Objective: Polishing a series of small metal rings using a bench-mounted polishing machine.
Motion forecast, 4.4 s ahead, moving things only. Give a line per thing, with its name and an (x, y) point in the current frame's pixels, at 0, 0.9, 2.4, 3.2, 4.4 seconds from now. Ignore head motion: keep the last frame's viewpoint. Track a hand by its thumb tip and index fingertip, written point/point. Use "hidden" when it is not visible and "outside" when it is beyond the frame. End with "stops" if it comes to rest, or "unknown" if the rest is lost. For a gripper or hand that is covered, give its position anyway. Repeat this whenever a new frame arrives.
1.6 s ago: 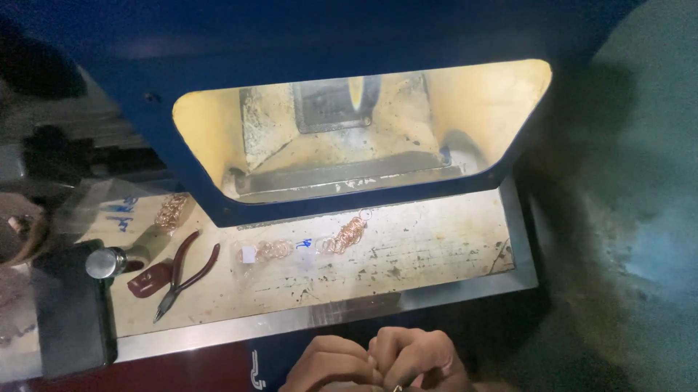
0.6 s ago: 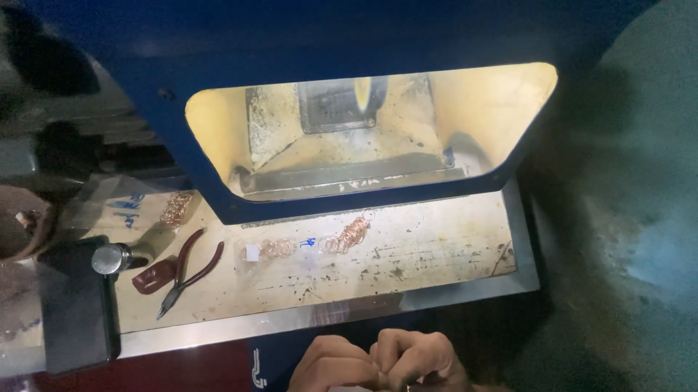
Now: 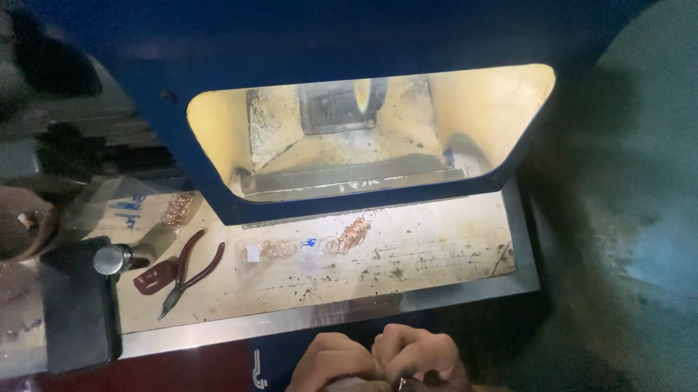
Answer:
small copper ring: (400, 384) (398, 387) (393, 370) (385, 359) hidden
left hand: (393, 383)/(385, 378) (381, 373)/(377, 374) (385, 368)/(390, 381) (383, 358)/(379, 359) (354, 316)/(357, 299)
right hand: (398, 389)/(389, 388) (386, 386)/(386, 388) (385, 359)/(383, 366) (379, 354)/(382, 361) (375, 215)/(402, 234)

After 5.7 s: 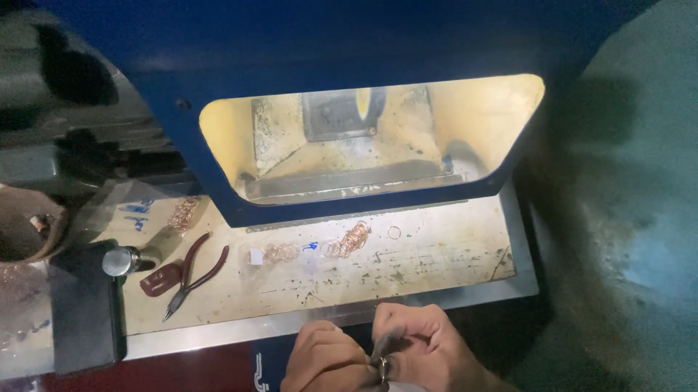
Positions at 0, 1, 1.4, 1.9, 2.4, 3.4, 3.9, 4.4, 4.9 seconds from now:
small copper ring: (384, 368) (377, 360) (409, 243) hidden hidden hidden hidden hidden hidden
left hand: (377, 372)/(381, 374) (373, 358)/(376, 371) (331, 292)/(316, 244) (330, 268)/(319, 227) (331, 271)/(316, 229) (330, 273)/(316, 237) (329, 273)/(313, 235) (313, 262)/(305, 243) (303, 260)/(288, 233)
right hand: (372, 356)/(381, 363) (373, 351)/(377, 357) (406, 252)/(407, 237) (393, 236)/(395, 237) (387, 240)/(387, 238) (397, 229)/(391, 220) (397, 234)/(397, 232) (382, 232)/(383, 233) (359, 239)/(347, 232)

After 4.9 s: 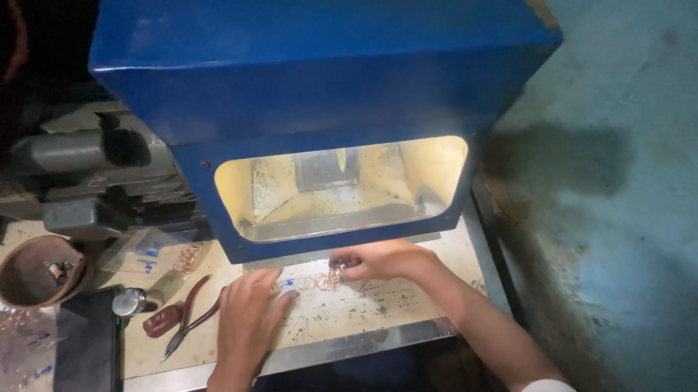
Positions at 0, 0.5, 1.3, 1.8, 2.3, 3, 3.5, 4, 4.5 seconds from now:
left hand: (293, 298)/(279, 274) (274, 319)/(262, 302) (331, 257)/(329, 255) (333, 259)/(333, 256) (329, 249)/(324, 245) (331, 258)/(332, 246) (326, 270)/(328, 258) (329, 260)/(329, 246) (333, 260)/(327, 246)
right hand: (342, 274)/(333, 270) (362, 244)/(361, 248) (355, 248)/(356, 249) (356, 250)/(359, 256) (340, 243)/(339, 239) (343, 249)/(342, 245) (342, 253)/(347, 251) (353, 252)/(357, 246) (349, 250)/(351, 250)

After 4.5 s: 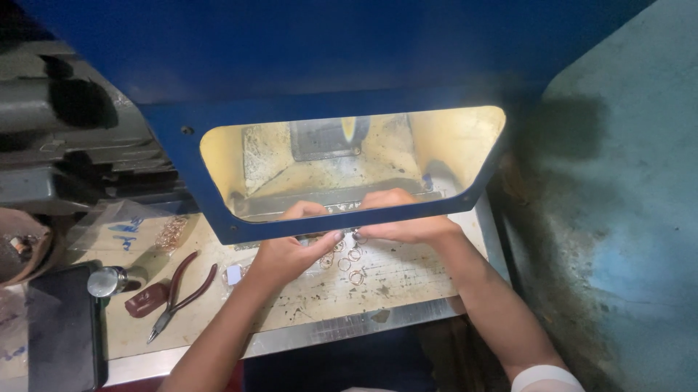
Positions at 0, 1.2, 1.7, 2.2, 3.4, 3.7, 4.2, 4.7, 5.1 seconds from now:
left hand: (337, 241)/(331, 225) (341, 258)/(335, 245) (326, 236)/(327, 224) (339, 241)/(336, 220) (338, 241)/(337, 225) (343, 242)/(337, 226) (334, 234)/(330, 224) (328, 233)/(326, 230) (326, 233)/(326, 237)
right hand: (354, 230)/(356, 230) (353, 228)/(355, 232) (347, 221)/(340, 217) (350, 221)/(344, 212) (368, 231)/(364, 226) (343, 223)/(345, 214) (356, 231)/(351, 222) (359, 233)/(364, 230) (348, 217)/(343, 220)

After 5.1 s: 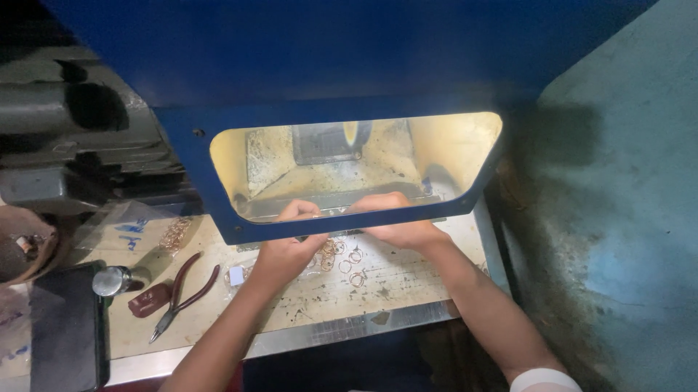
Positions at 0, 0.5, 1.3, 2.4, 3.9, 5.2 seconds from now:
left hand: (328, 234)/(328, 239) (328, 226)/(330, 222) (336, 234)/(334, 228) (339, 240)/(331, 226) stops
right hand: (349, 218)/(345, 222) (344, 231)/(355, 229) (345, 231)/(347, 222) (341, 230)/(346, 217) (337, 244)/(345, 241) (354, 254)/(358, 252)

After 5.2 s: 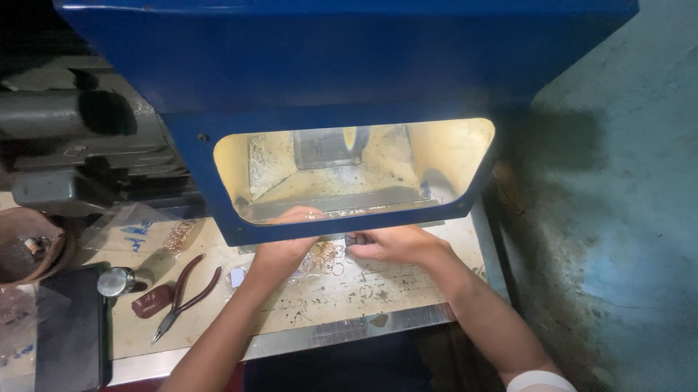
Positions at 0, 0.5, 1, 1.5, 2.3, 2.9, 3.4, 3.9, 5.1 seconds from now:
stack of copper rings: (313, 216) (314, 213) (313, 213) (317, 216) (333, 214) (324, 216) (311, 216) (311, 214) (325, 216)
left hand: (325, 227)/(329, 227) (329, 226)/(329, 222) (329, 227)/(329, 222) (329, 229)/(329, 227) (344, 242)/(337, 230) (337, 241)/(336, 232) (333, 230)/(327, 218) (334, 227)/(330, 215) (338, 242)/(333, 226)
right hand: (354, 256)/(358, 255) (370, 292)/(350, 282) (347, 254)/(353, 248) (355, 263)/(355, 262) (345, 228)/(347, 225) (341, 218)/(340, 208) (332, 240)/(334, 221) (338, 250)/(350, 242) (348, 223)/(343, 215)

